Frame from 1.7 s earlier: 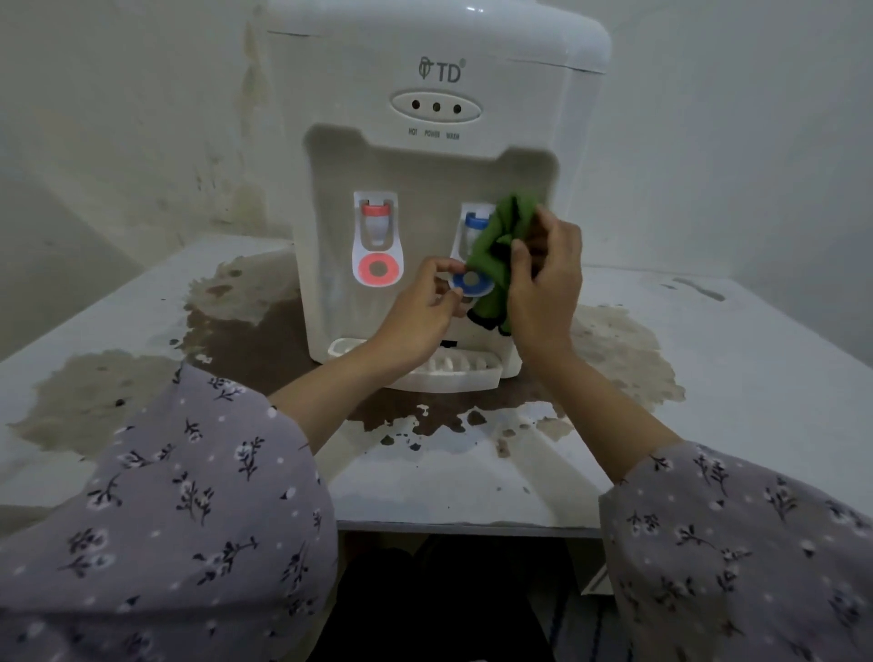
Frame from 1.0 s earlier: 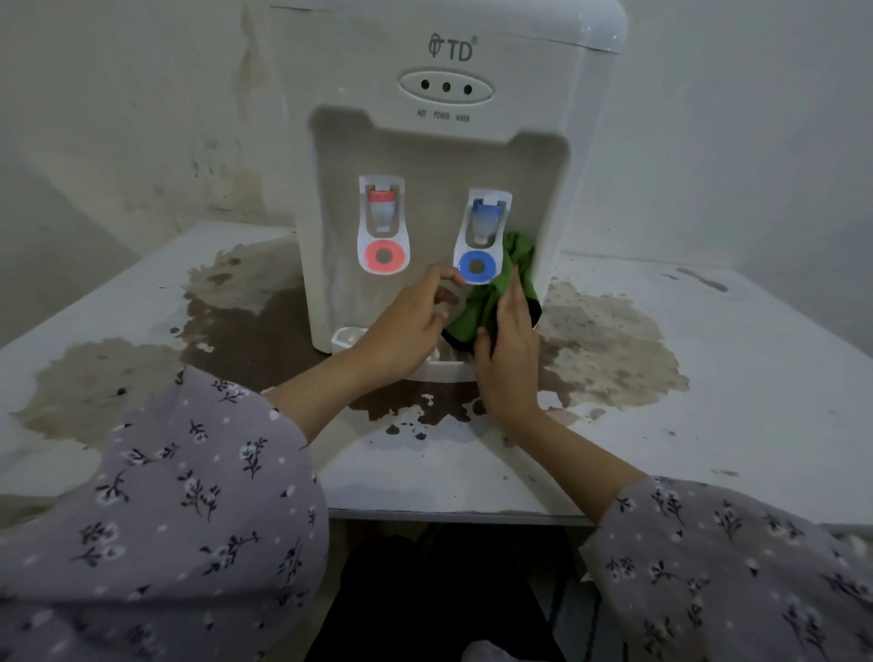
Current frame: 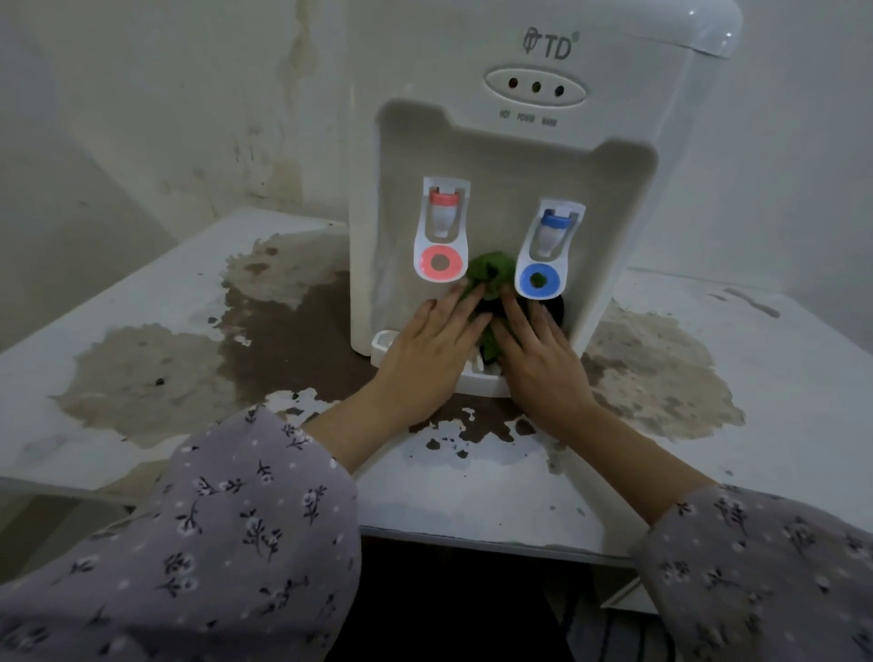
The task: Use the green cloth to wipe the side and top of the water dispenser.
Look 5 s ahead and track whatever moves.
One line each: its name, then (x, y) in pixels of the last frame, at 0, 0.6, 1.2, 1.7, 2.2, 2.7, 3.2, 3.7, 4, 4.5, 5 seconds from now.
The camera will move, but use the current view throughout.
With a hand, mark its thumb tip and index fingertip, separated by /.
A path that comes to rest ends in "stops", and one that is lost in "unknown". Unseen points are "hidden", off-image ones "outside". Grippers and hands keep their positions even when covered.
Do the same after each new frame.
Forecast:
green cloth with black trim: (492, 293) (417, 297) (531, 339) (540, 358) (381, 337) (342, 184) (351, 230) (341, 338) (313, 243) (447, 36) (690, 109)
left hand: (447, 342)/(473, 314) (376, 354)/(397, 324) (519, 366)/(522, 351) (535, 363)/(546, 332) (358, 357)/(370, 335) (341, 210)/(338, 171) (342, 252)/(333, 221) (319, 357)/(331, 352) (312, 265)/(308, 230) (445, 73)/outside (686, 141)/(710, 92)
right hand: (513, 351)/(498, 308) (453, 342)/(424, 330) (538, 392)/(539, 375) (551, 372)/(543, 354) (385, 348)/(373, 349) (350, 198)/(352, 196) (363, 255)/(349, 239) (362, 381)/(340, 346) (322, 262)/(312, 241) (472, 35)/(468, 21) (693, 146)/(714, 119)

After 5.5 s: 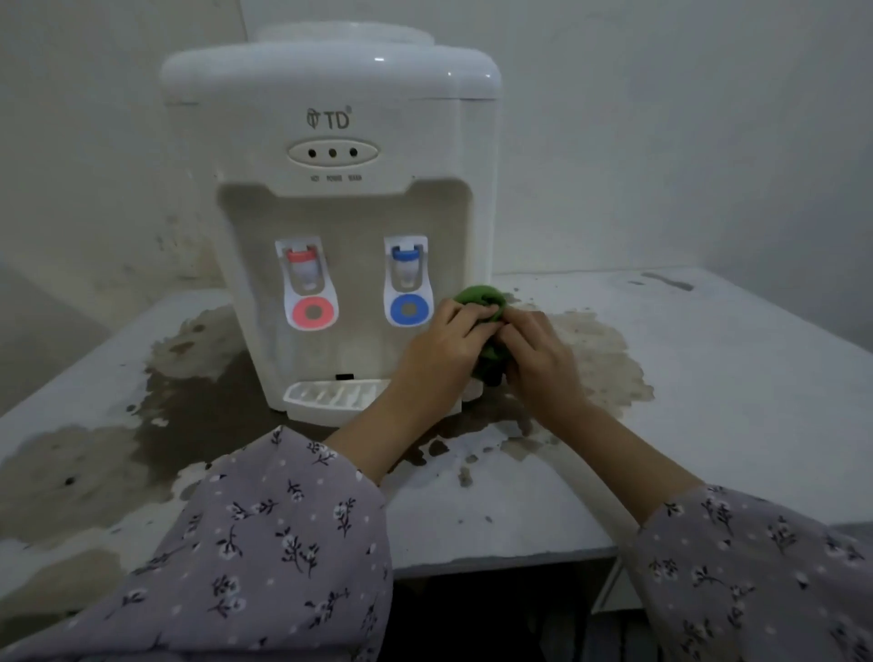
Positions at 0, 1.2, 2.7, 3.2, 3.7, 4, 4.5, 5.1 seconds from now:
green cloth with black trim: (488, 328) (392, 355) (385, 386) (443, 374) (483, 176) (413, 21) (396, 17) (507, 17)
left hand: (477, 355)/(492, 320) (361, 371)/(373, 327) (366, 390)/(381, 352) (427, 349)/(453, 329) (465, 161)/(485, 144) (405, 15)/(413, 11) (378, 15)/outside outside/(485, 15)
right hand: (504, 337)/(493, 328) (397, 378)/(385, 350) (410, 370)/(385, 364) (442, 395)/(448, 341) (470, 219)/(486, 154) (394, 71)/(414, 29) (390, 59)/(395, 13) (514, 18)/outside

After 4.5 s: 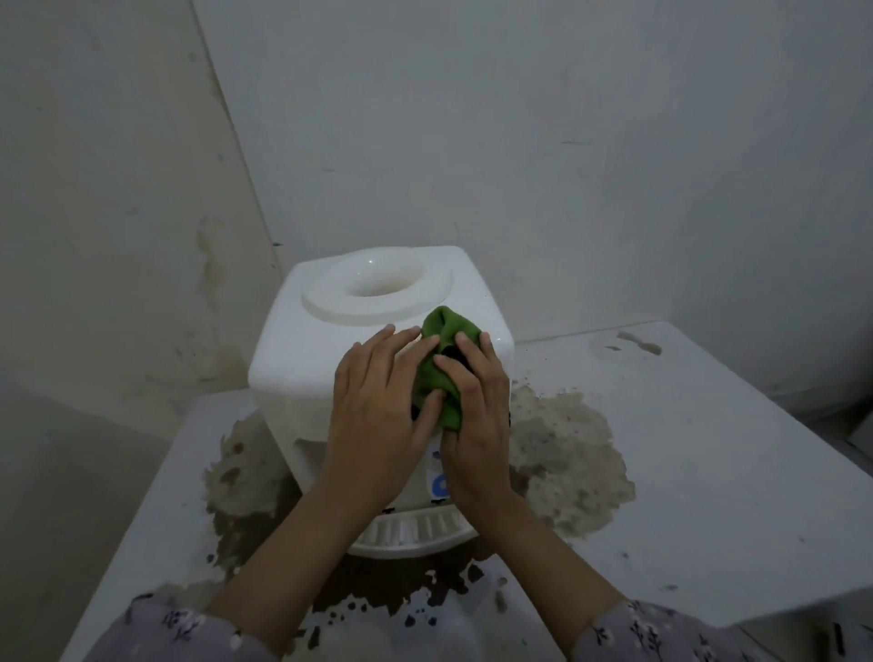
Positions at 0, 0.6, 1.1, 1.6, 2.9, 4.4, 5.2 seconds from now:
green cloth with black trim: (443, 359) (515, 296) (502, 276) (486, 273) (507, 357) (498, 443) (510, 329)
left hand: (436, 380)/(428, 334) (531, 286)/(493, 273) (537, 276)/(469, 259) (527, 262)/(469, 260) (515, 298)/(522, 295) (524, 322)/(507, 284) (494, 287)/(481, 260)
right hand: (439, 381)/(441, 350) (519, 295)/(512, 276) (506, 275)/(494, 262) (487, 280)/(483, 264) (494, 355)/(494, 337) (503, 443)/(503, 433) (505, 339)/(508, 308)

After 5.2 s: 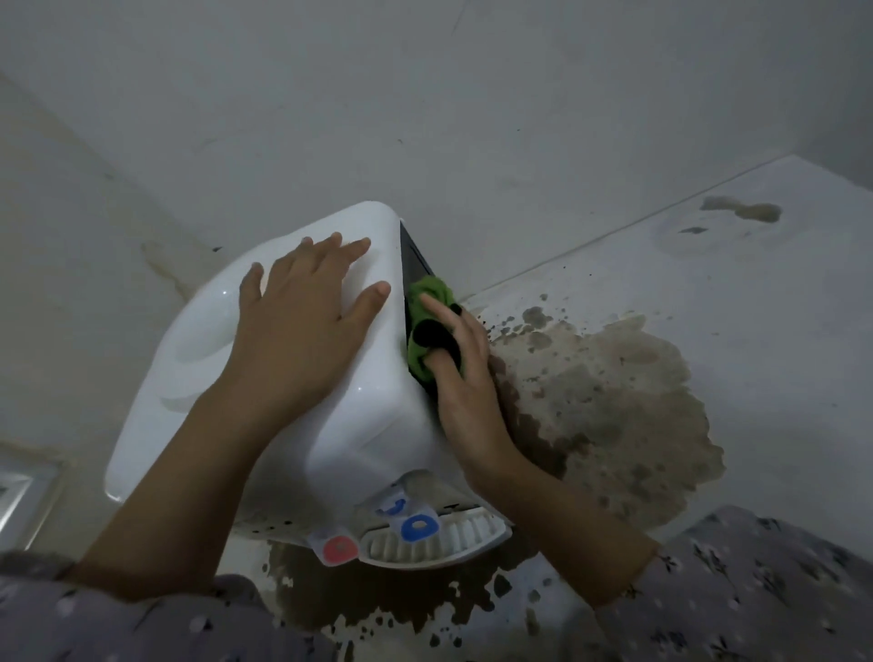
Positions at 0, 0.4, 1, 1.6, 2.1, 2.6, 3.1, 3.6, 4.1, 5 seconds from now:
green cloth with black trim: (430, 329) (479, 372) (472, 360) (453, 309) (449, 299) (421, 246) (397, 215) (455, 331) (481, 351) (454, 330)
left hand: (379, 277)/(365, 231) (381, 277)/(372, 235) (384, 260)/(371, 217) (373, 227)/(367, 195) (360, 220)/(365, 189) (342, 219)/(353, 182) (365, 202)/(372, 189) (388, 209)/(390, 197) (387, 212)/(394, 200) (391, 215)/(395, 206)
right hand: (427, 346)/(416, 299) (475, 378)/(479, 355) (465, 366)/(464, 338) (446, 306)/(449, 286) (443, 298)/(439, 281) (413, 257)/(404, 233) (390, 224)/(383, 200) (453, 327)/(445, 310) (473, 341)/(477, 336) (450, 341)/(441, 315)

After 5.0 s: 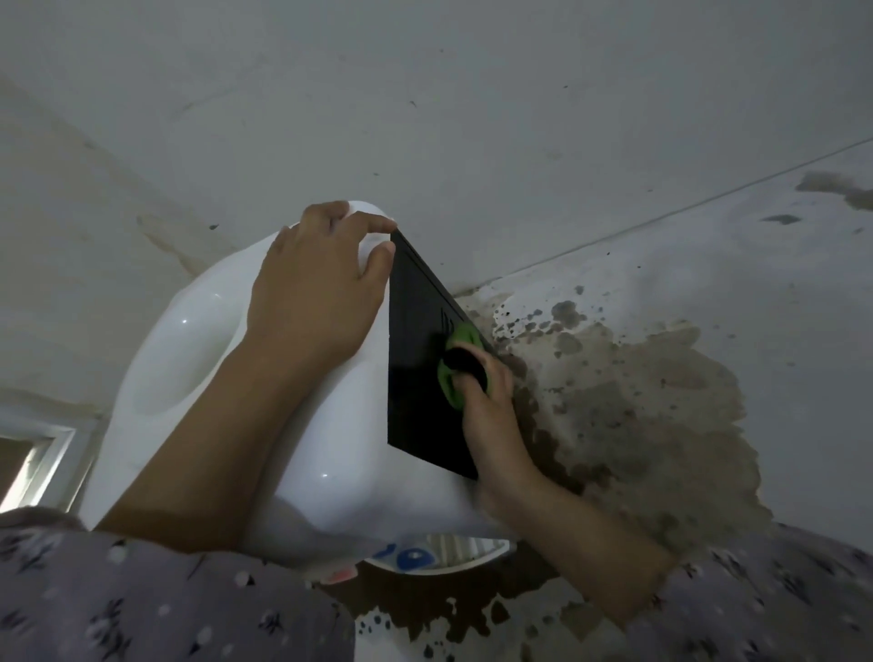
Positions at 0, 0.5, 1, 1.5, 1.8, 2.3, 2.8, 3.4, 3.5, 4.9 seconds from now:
green cloth with black trim: (461, 363) (483, 428) (498, 410) (454, 287) (397, 274) (241, 470) (124, 551) (159, 529) (170, 523) (240, 426)
white water dispenser: (311, 396) (311, 396) (311, 396) (311, 396) (311, 396) (311, 396) (338, 443) (339, 445) (340, 439) (303, 423)
left hand: (382, 235)/(391, 216) (363, 289)/(373, 251) (354, 304)/(368, 259) (347, 296)/(341, 229) (322, 310)/(301, 221) (199, 411)/(182, 313) (152, 435)/(177, 375) (147, 413)/(184, 369) (167, 407)/(195, 353) (186, 386)/(201, 315)
right hand: (456, 372)/(445, 347) (476, 433)/(474, 400) (502, 416)/(499, 387) (445, 297)/(437, 281) (389, 284)/(384, 257) (222, 495)/(251, 458) (91, 560)/(104, 533) (99, 540)/(157, 499) (115, 533)/(163, 489) (221, 445)/(239, 406)

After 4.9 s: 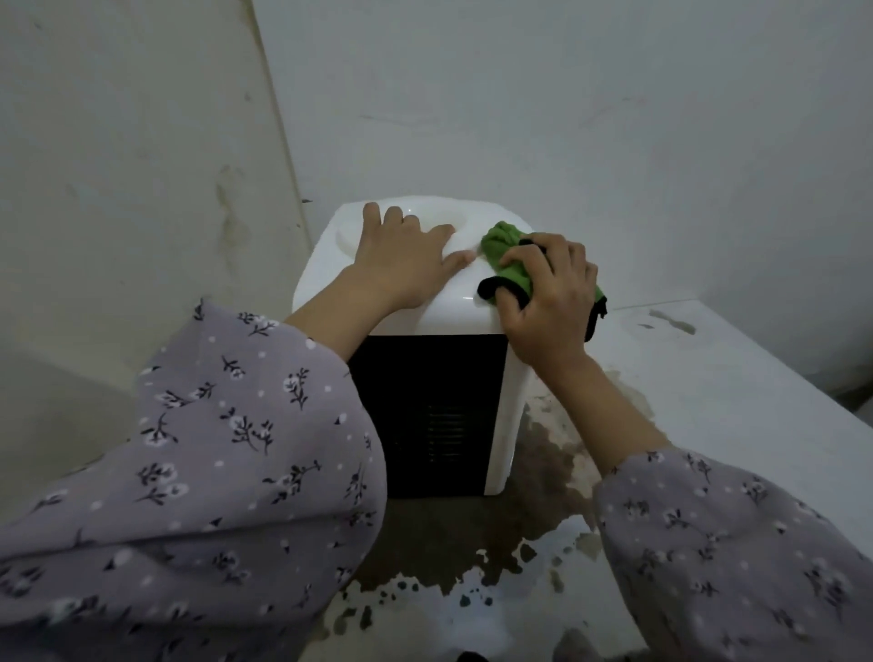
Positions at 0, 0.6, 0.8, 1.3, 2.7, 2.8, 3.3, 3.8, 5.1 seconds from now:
green cloth with black trim: (521, 270) (443, 307) (360, 324) (354, 356) (480, 348) (480, 367) (492, 349) (489, 355) (366, 499)
left hand: (469, 246)/(446, 220) (391, 252)/(401, 231) (349, 264)/(376, 241) (331, 388)/(324, 340) (435, 368)/(437, 324) (436, 385)/(448, 343) (432, 366)/(454, 324) (432, 370)/(457, 332) (333, 522)/(337, 506)
right hand: (501, 281)/(507, 265) (393, 332)/(407, 306) (317, 362)/(318, 315) (359, 381)/(343, 379) (485, 343)/(453, 329) (498, 362)/(462, 351) (498, 343)/(470, 334) (497, 350)/(467, 347) (405, 503)/(366, 506)

